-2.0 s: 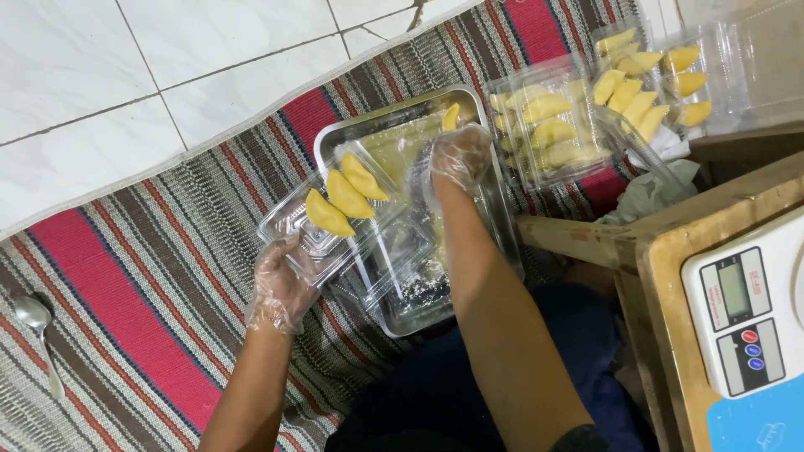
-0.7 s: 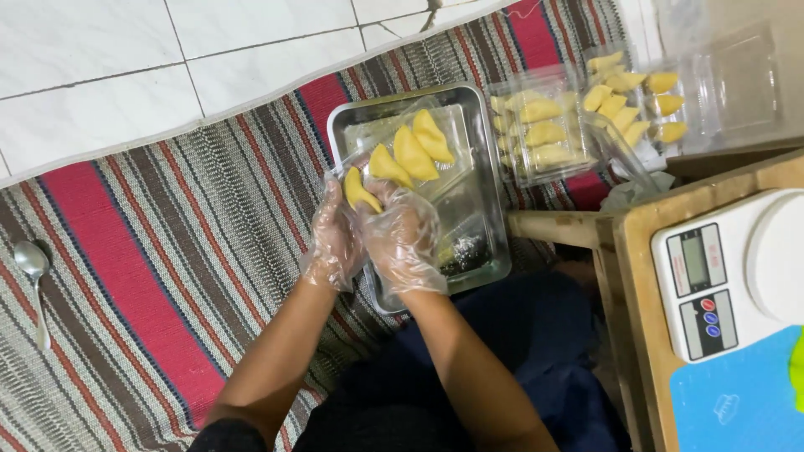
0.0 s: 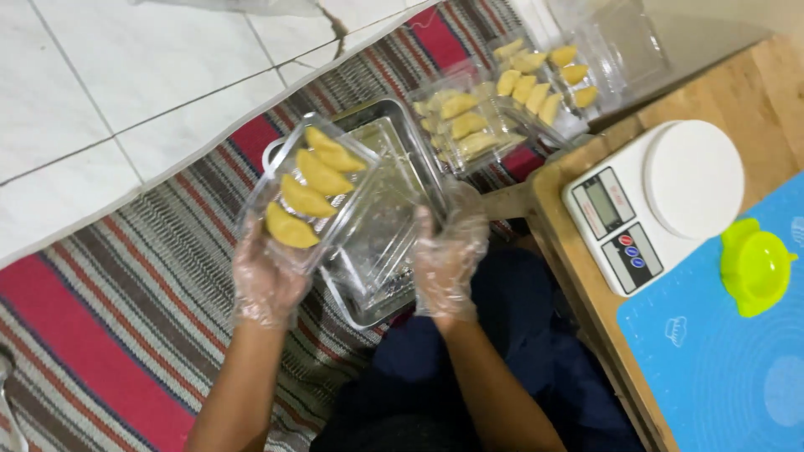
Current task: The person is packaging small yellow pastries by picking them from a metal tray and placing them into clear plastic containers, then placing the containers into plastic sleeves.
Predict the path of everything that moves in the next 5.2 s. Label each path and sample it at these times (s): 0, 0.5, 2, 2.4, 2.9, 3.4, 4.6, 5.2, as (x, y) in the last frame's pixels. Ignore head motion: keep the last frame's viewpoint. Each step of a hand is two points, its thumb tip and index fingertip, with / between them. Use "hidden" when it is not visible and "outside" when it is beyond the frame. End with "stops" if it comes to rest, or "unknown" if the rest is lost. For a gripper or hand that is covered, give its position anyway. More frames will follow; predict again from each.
clear plastic clamshell container with pastries: (333, 207) (370, 220) (482, 111) (475, 113) (487, 111) (479, 120) (457, 141) (450, 134)
yellow crescent pastry: (290, 229) (326, 232) (465, 84) (463, 85) (476, 83) (477, 84) (476, 90) (463, 93)
left hand: (252, 201)/(280, 178) (301, 207)/(324, 185) (463, 91)/(466, 75) (469, 71)/(450, 56) (479, 70)/(461, 62) (454, 62)/(448, 62) (391, 105)/(393, 101) (370, 53)/(363, 42)
right hand: (416, 200)/(450, 186) (411, 223)/(429, 205) (486, 161)/(475, 158) (477, 187)/(463, 182) (458, 207)/(454, 202) (457, 207)/(455, 208) (459, 213)/(461, 209) (463, 166)/(457, 171)

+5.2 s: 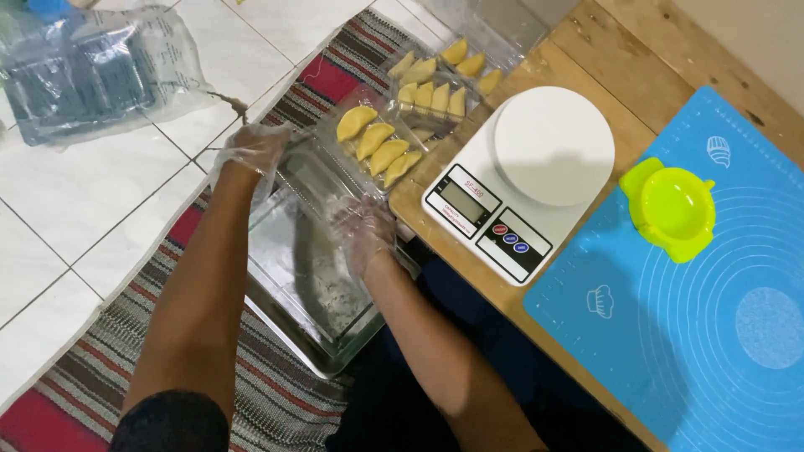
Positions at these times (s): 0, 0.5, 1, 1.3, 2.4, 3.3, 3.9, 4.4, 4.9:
clear plastic clamshell container with pastries: (357, 163) (353, 176) (332, 186) (308, 204) (303, 245) (356, 131) (363, 132) (366, 126) (384, 116)
yellow crescent pastry: (356, 122) (338, 137) (311, 151) (271, 178) (313, 281) (377, 161) (386, 156) (379, 158) (387, 156)
left hand: (262, 118)/(257, 109) (301, 97)/(308, 98) (299, 146)/(299, 134) (256, 150)/(259, 153) (268, 246)/(278, 223) (351, 128)/(347, 137) (362, 117)/(323, 119) (311, 131)/(295, 131) (342, 129)/(310, 132)
right hand: (368, 190)/(363, 198) (357, 204)/(380, 194) (355, 208)/(377, 192) (345, 216)/(358, 196) (310, 252)/(336, 197) (367, 233)/(367, 226) (350, 231)/(361, 231) (354, 231)/(365, 237) (359, 238)/(360, 240)

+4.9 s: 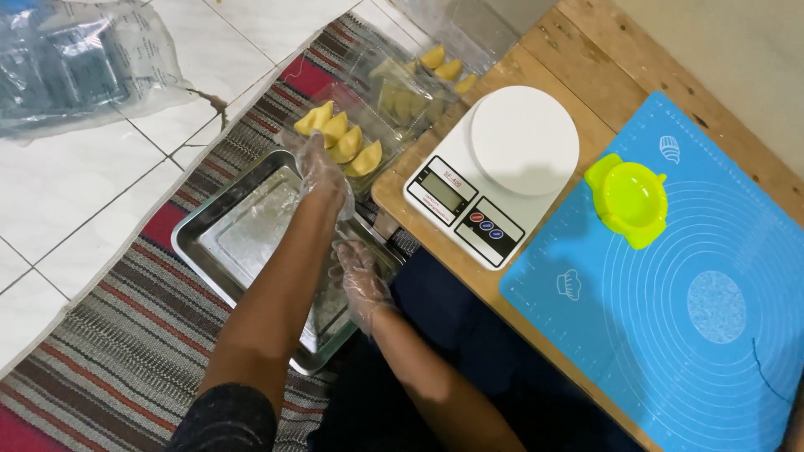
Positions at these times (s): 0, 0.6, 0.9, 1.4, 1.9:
left hand: (320, 132)/(287, 134) (319, 134)/(312, 132) (330, 126)/(316, 124) (305, 135)/(324, 129) (331, 142)/(297, 136)
right hand: (336, 240)/(338, 242) (324, 243)/(332, 243) (323, 242)/(338, 241) (349, 254)/(348, 244) (338, 249)/(334, 246)

